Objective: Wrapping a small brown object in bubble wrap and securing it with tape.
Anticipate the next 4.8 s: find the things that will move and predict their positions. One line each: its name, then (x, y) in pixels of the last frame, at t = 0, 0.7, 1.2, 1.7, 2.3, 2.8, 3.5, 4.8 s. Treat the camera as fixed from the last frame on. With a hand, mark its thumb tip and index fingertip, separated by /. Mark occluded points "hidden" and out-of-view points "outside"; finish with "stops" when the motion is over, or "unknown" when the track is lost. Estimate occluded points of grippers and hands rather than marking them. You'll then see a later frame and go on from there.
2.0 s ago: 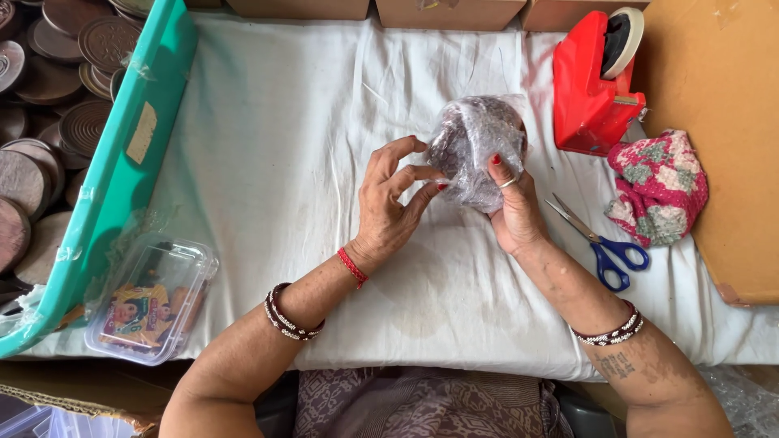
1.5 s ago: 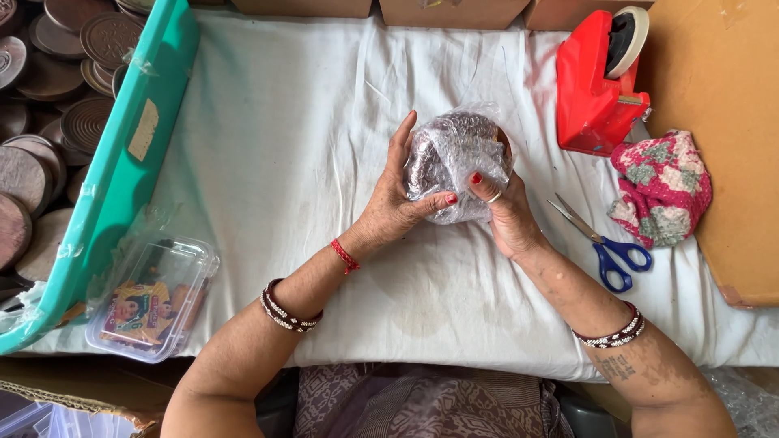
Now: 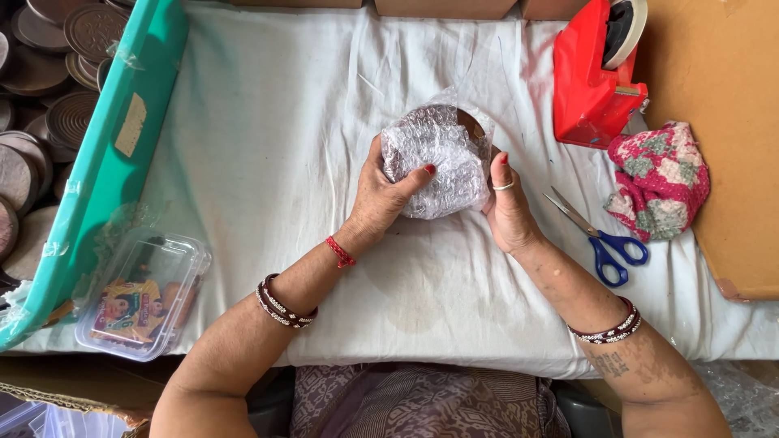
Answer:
round brown wooden object in bubble wrap: (437, 159) (440, 165) (443, 168) (460, 173) (469, 175) (464, 175) (464, 169) (456, 162)
left hand: (432, 170)/(408, 131) (437, 176)/(389, 108) (432, 170)/(440, 151) (447, 190)/(457, 172) (459, 221)/(478, 205) (458, 232)/(467, 206) (462, 222)/(455, 153) (450, 194)/(395, 119)
right hand: (507, 155)/(464, 142) (461, 192)/(465, 144) (461, 180)/(467, 143) (461, 198)/(482, 148) (486, 206)/(481, 145) (490, 173)/(476, 141) (482, 173)/(473, 133) (471, 172)/(492, 132)

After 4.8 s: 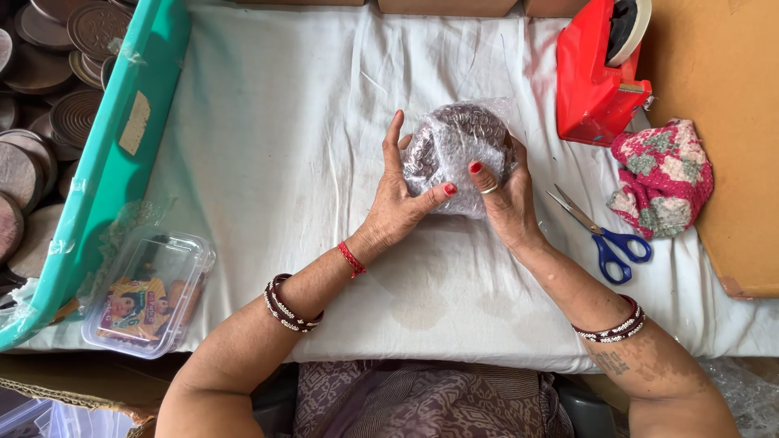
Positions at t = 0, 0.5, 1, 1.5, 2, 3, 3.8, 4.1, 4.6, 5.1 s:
round brown wooden object in bubble wrap: (458, 158) (455, 156) (436, 143) (443, 156) (442, 162) (432, 168) (436, 156) (436, 157) (436, 157) (435, 150)
left hand: (451, 190)/(396, 114) (450, 181)/(416, 128) (428, 162)/(398, 124) (437, 174)/(404, 130) (436, 180)/(402, 135) (422, 182)/(396, 139) (429, 172)/(397, 128) (429, 173)/(397, 128) (431, 172)/(397, 129) (432, 166)/(398, 123)
right hand: (472, 168)/(493, 128) (476, 171)/(499, 126) (577, 114)/(575, 112) (655, 91)/(652, 89) (637, 88)/(634, 89) (645, 88)/(645, 91) (625, 106)/(625, 110) (623, 109)/(620, 113) (624, 109)/(621, 114) (546, 147)/(540, 145)

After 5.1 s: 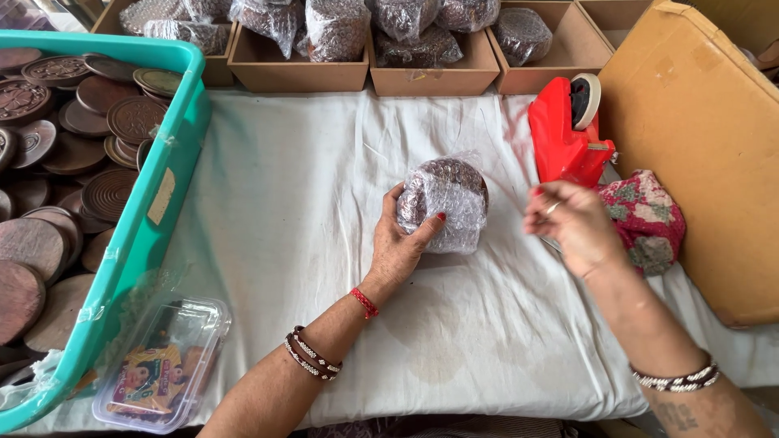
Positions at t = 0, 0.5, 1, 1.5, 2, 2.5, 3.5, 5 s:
round brown wooden object in bubble wrap: (443, 204) (430, 203) (432, 201) (429, 208) (424, 210) (424, 210) (429, 209) (447, 207)
left hand: (443, 217)/(408, 185) (433, 221)/(395, 188) (432, 221)/(395, 184) (428, 224)/(389, 192) (422, 223)/(389, 194) (420, 221)/(389, 193) (428, 223)/(396, 193) (437, 225)/(411, 184)
right hand: (537, 196)/(532, 195) (454, 225)/(453, 231) (453, 227)/(462, 240) (448, 233)/(460, 245) (448, 240)/(461, 244) (466, 224)/(469, 240) (456, 227)/(468, 245) (461, 229)/(457, 196)

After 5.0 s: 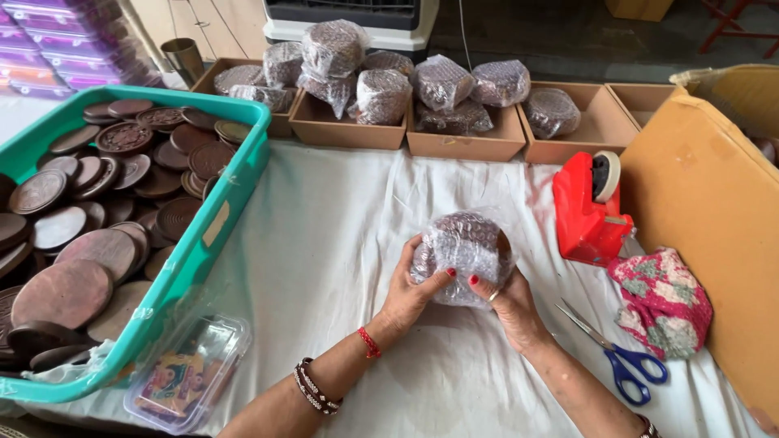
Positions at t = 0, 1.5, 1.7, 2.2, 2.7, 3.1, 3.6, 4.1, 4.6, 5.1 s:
round brown wooden object in bubble wrap: (463, 258) (461, 263) (453, 260) (453, 261) (450, 268) (450, 272) (453, 272) stops
left hand: (451, 273)/(432, 234) (450, 271)/(435, 249) (445, 264)/(431, 245) (445, 270)/(430, 250) (444, 277)/(425, 254) (444, 281)/(427, 258) (447, 279)/(429, 257) stops
right hand: (474, 279)/(475, 250) (484, 269)/(477, 251) (494, 254)/(482, 251) (524, 242)/(524, 236) (631, 217)/(636, 219) (615, 219)/(611, 219) (621, 207)/(622, 209) (614, 226)/(615, 229) (606, 239)/(607, 241) (606, 246)/(608, 249)

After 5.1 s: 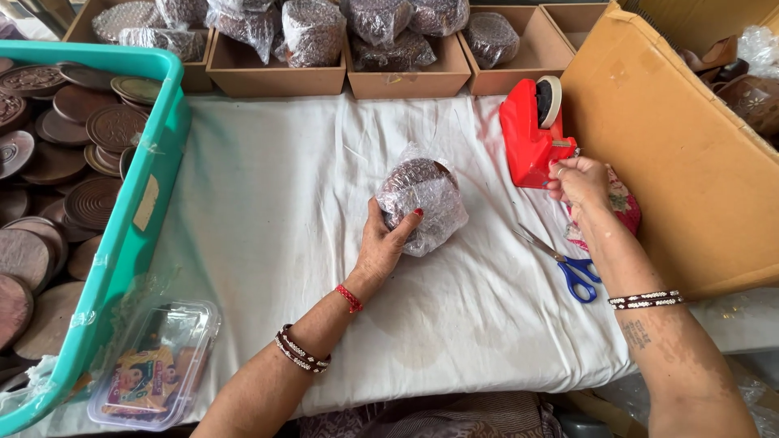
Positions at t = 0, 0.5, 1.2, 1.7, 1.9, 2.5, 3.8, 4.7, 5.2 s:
round brown wooden object in bubble wrap: (421, 204) (418, 200) (417, 198) (427, 197) (437, 202) (440, 200) (433, 212) (439, 215) (447, 223)
left hand: (419, 212)/(394, 195) (420, 212)/(393, 195) (421, 211)/(392, 191) (419, 215)/(398, 182) (427, 227)/(405, 181) (422, 224)/(389, 156) (428, 223)/(413, 174) (429, 219)/(437, 192) (437, 242)/(426, 171)
right hand: (552, 163)/(554, 166) (444, 225)/(443, 230) (430, 229)/(446, 241) (477, 198)/(477, 169) (487, 223)/(459, 173) (445, 233)/(467, 177) (444, 241)/(450, 188) (455, 227)/(452, 193) (460, 240)/(466, 171)

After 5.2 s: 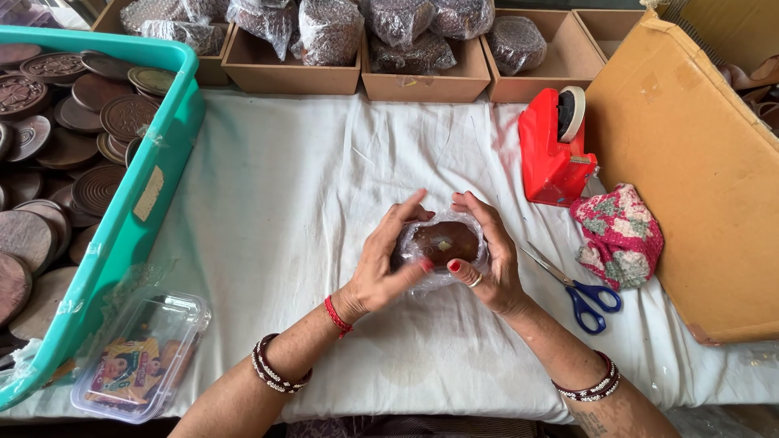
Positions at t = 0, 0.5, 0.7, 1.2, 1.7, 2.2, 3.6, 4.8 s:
left hand: (428, 267)/(422, 191) (452, 275)/(425, 202) (455, 272)/(433, 209) (454, 254)/(448, 222) (440, 252)/(436, 224) (452, 276)/(449, 224) (442, 271)/(440, 228) (439, 266)/(438, 227)
right hand: (450, 268)/(466, 194) (461, 247)/(457, 223) (464, 237)/(459, 232) (464, 241)/(457, 231) (439, 265)/(448, 220) (447, 263)/(455, 225) (445, 263)/(453, 221) (573, 150)/(575, 155)

